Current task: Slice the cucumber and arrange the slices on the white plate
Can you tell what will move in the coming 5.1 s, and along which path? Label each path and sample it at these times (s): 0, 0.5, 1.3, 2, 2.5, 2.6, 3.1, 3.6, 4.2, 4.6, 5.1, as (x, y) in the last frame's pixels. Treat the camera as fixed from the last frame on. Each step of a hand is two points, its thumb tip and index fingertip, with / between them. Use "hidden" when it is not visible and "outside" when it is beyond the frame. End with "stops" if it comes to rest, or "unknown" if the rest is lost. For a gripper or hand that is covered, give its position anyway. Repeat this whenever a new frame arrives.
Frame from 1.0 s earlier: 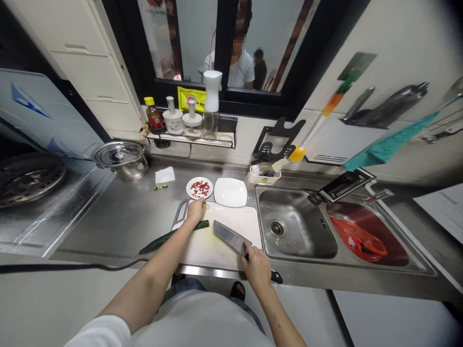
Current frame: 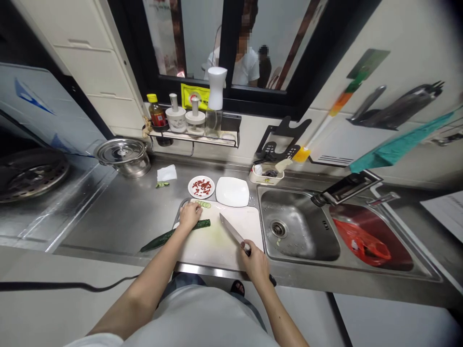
kitchen knife with black handle: (236, 236) (232, 230) (221, 226) (215, 226) (213, 225) (214, 226) (216, 237) (215, 234) stops
left hand: (200, 209)/(200, 208) (204, 219)/(204, 220) (207, 221)/(208, 221) stops
right hand: (244, 247)/(243, 242) (238, 242)/(236, 245) (223, 236)/(222, 238) (219, 236)/(218, 237) (218, 238)/(216, 238) (218, 239)/(217, 239) (222, 250)/(219, 251) (221, 248)/(218, 248) (220, 248)/(218, 247) (218, 243)/(215, 242) (218, 247)/(216, 246)

